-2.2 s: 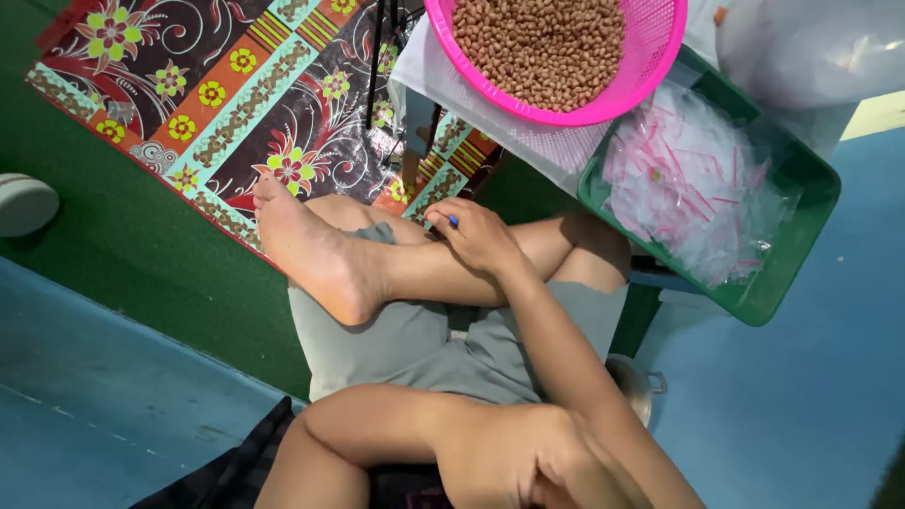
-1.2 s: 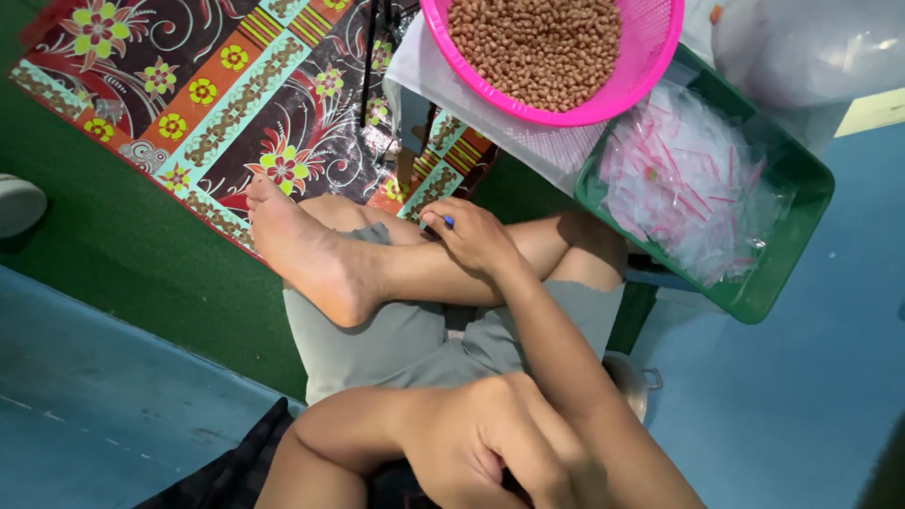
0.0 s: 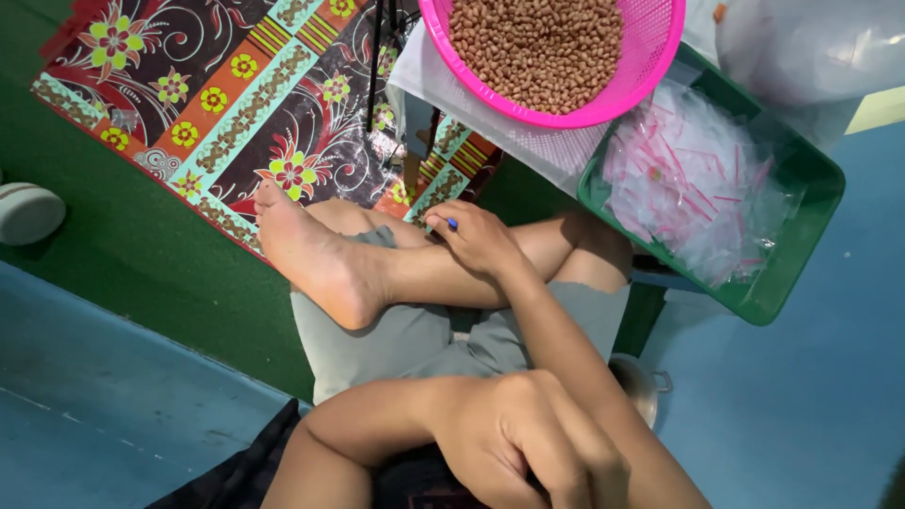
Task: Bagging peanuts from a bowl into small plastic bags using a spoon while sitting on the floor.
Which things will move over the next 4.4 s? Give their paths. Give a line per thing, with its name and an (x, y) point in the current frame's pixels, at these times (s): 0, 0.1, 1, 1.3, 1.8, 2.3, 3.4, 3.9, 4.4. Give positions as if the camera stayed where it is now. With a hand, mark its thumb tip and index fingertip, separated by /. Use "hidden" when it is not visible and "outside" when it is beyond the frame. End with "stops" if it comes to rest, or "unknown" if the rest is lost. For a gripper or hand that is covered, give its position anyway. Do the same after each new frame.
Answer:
blue plastic spoon: (452, 225) (452, 225) (451, 226) (449, 226) (444, 223) (442, 220) (481, 193) (477, 202) (477, 203)
small clear zip bag: hidden hidden hidden hidden hidden hidden (451, 183) (438, 210) (443, 212)
left hand: outside (573, 504)/outside (581, 507)/(581, 507) (574, 508)/outside (621, 345)/(589, 344) (595, 228)/(603, 216) (434, 162)/(440, 157) (439, 196)/(438, 192) (368, 11)/outside
right hand: (433, 221)/(430, 219) (433, 222)/(430, 220) (432, 221)/(429, 221) (431, 223)/(428, 221) (423, 218)/(420, 224) (422, 214)/(418, 217) (462, 185)/(458, 174) (441, 200)/(443, 190) (453, 201)/(451, 198)

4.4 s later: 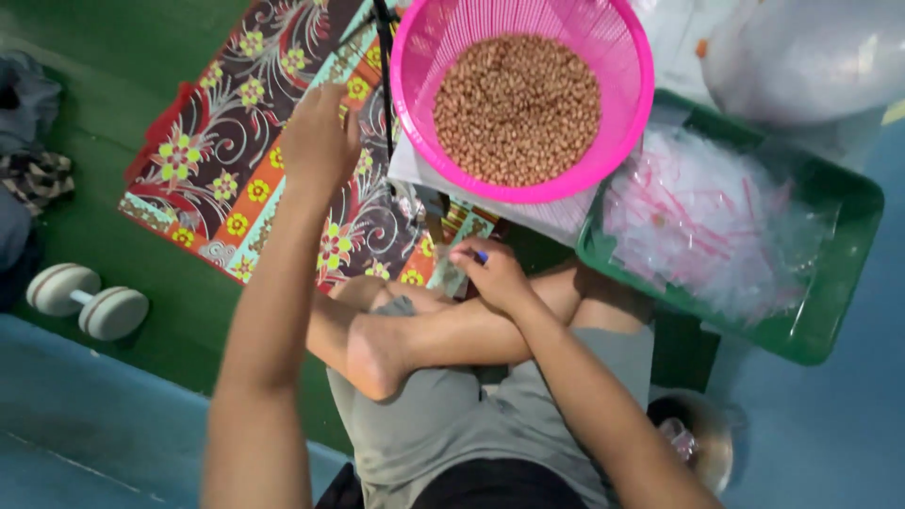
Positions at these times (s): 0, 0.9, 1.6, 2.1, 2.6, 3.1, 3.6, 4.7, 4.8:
left hand: (351, 113)/(342, 90) (313, 16)/outside (310, 14)/outside (310, 16)/outside (444, 268)/(439, 248) (436, 271)/(434, 267) (455, 273)/(449, 268) (444, 269)/(445, 264) (444, 266)/(442, 258)

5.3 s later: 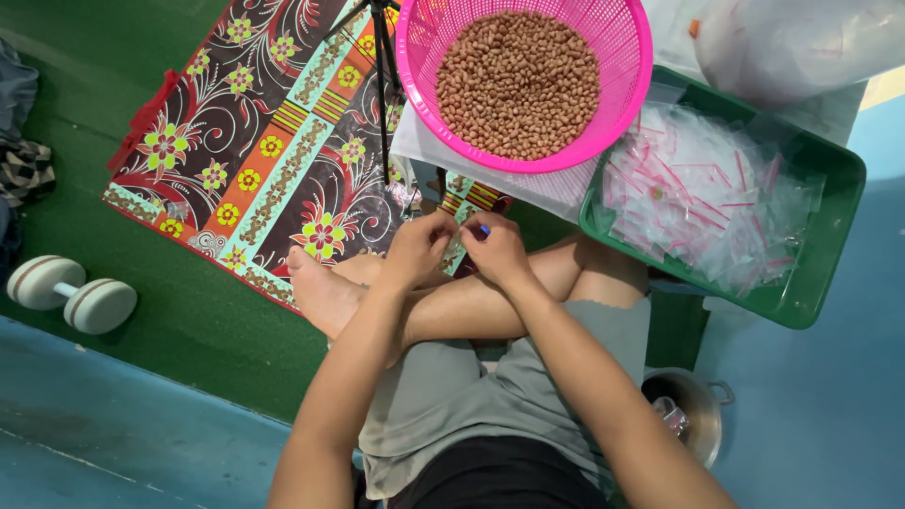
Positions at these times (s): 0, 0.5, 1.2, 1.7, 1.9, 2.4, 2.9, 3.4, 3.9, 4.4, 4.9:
blue plastic spoon: (484, 230) (486, 229) (486, 228) (486, 228) (486, 228) (491, 227) (490, 227) (488, 229) (482, 240) (543, 107) (544, 113)
small clear zip bag: (455, 243) (458, 244) (455, 243) (456, 244) (455, 244) (457, 237) (457, 234) (444, 229) (405, 205) (428, 209) (430, 214)
left hand: (449, 240)/(455, 233) (449, 245)/(461, 240) (452, 245)/(454, 240) (454, 246)/(454, 242) (454, 244)/(454, 240) (453, 240)/(453, 235) (453, 239)/(454, 231) (440, 233)/(437, 230) (399, 207)/(397, 205) (423, 211)/(420, 206) (427, 215)/(425, 212)
right hand: (461, 231)/(463, 230) (462, 230)/(464, 228) (462, 229)/(464, 227) (462, 228)/(464, 227) (460, 228)/(462, 223) (470, 225)/(468, 223) (469, 225)/(469, 223) (475, 215)/(466, 214) (516, 259)/(506, 249) (562, 136)/(560, 116) (575, 136)/(572, 119)

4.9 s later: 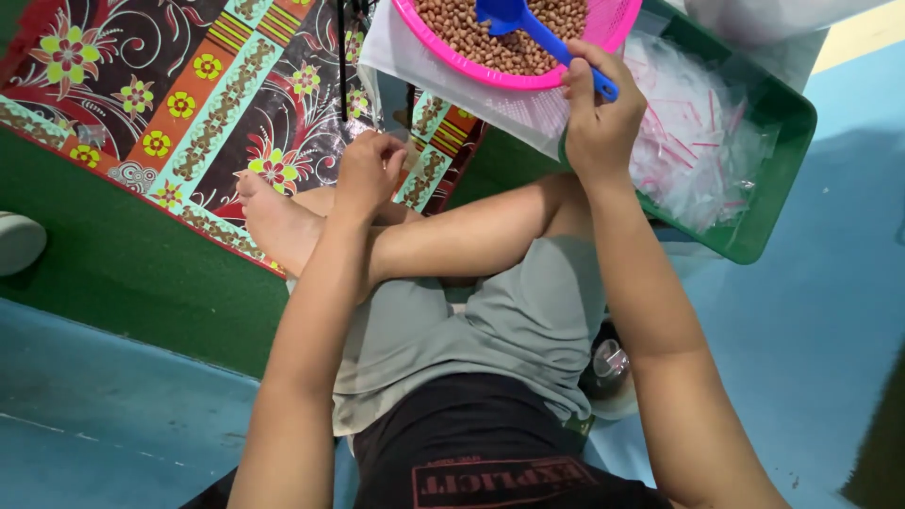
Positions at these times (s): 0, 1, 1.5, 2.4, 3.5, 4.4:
blue plastic spoon: (544, 38) (557, 110) (506, 150) (470, 166) (453, 167) (457, 171)
small clear zip bag: (404, 154) (404, 146) (404, 137) (402, 152) (415, 180) (421, 187)
left hand: (401, 155)/(399, 151) (405, 155)/(403, 151) (404, 150)/(390, 127) (403, 155)/(400, 149) (421, 182)/(419, 177) (419, 188)/(419, 181)
right hand: (575, 66)/(573, 48) (644, 138)/(621, 123) (560, 185)/(552, 168) (472, 182)/(469, 177) (426, 178)/(426, 168) (430, 181)/(431, 176)

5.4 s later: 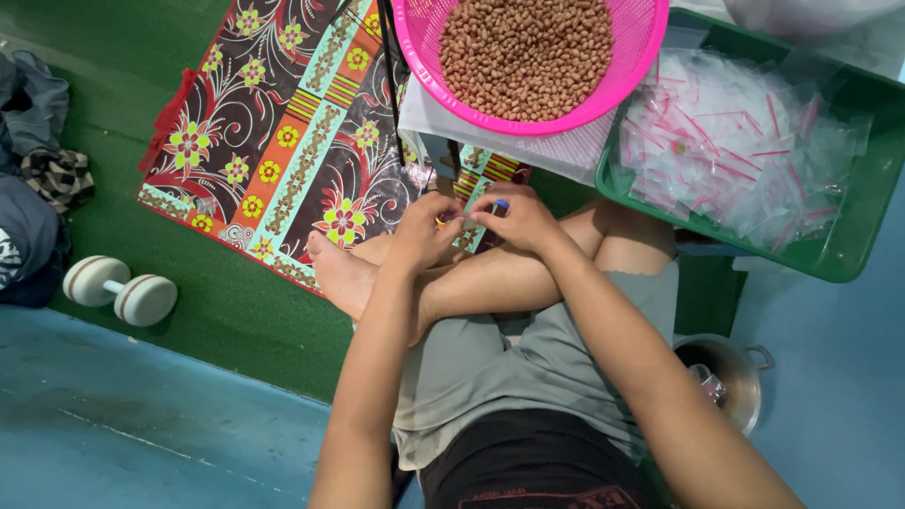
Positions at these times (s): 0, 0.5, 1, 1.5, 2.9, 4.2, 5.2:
blue plastic spoon: (501, 206) (499, 206) (518, 220) (860, 119) (804, 216) (540, 293) (470, 208)
small clear zip bag: (464, 226) (464, 227) (451, 204) hidden hidden hidden hidden
small clear zip bag: hidden hidden hidden hidden (690, 167) (461, 247) (445, 212)
left hand: (463, 224)/(461, 219) (461, 221)/(461, 215) (432, 209)/(429, 187) (451, 233)/(448, 219) (454, 240)/(450, 226) (435, 222)/(471, 214) (455, 224)/(451, 203)
right hand: (472, 219)/(472, 215) (471, 215)/(476, 212) (475, 219)/(475, 219) outside (697, 174)/(708, 175) (502, 231)/(498, 234) (445, 226)/(445, 188)

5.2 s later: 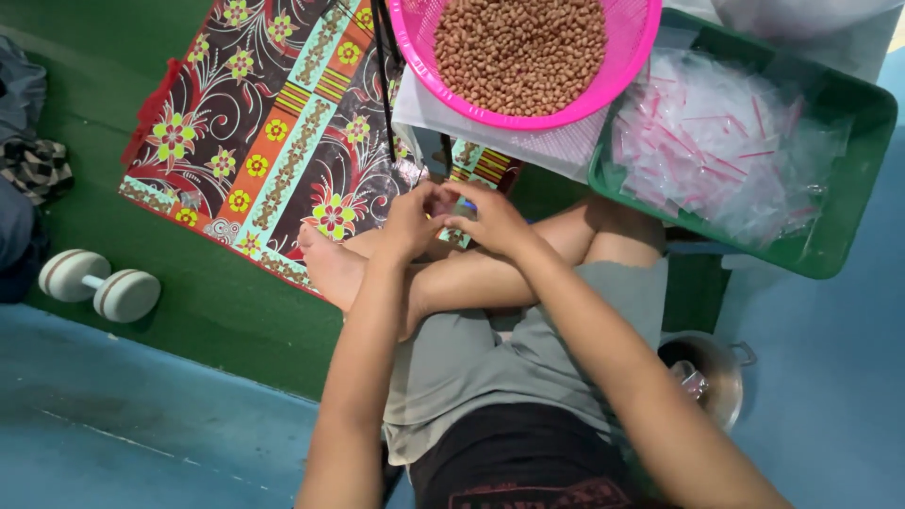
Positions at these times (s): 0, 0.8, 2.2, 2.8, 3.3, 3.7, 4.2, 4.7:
blue plastic spoon: (470, 206) (480, 199) (474, 204) (480, 197) (487, 195) (487, 231) (583, 82) (555, 91)
small clear zip bag: (444, 211) (447, 210) (452, 213) (457, 207) (455, 204) (432, 199) (434, 196) (435, 180)
left hand: (454, 222)/(450, 201) (442, 205)/(443, 195) (453, 209)/(448, 210) (452, 217)/(460, 213) (444, 213)/(447, 211) (425, 197)/(424, 190) (434, 206)/(435, 197) (427, 191)/(427, 178)
right hand: (444, 224)/(444, 187) (453, 215)/(454, 205) (457, 205)/(462, 210) (469, 201)/(475, 206) (472, 189)/(468, 187) (480, 239)/(486, 229) (588, 111)/(595, 80) (587, 108)/(581, 92)

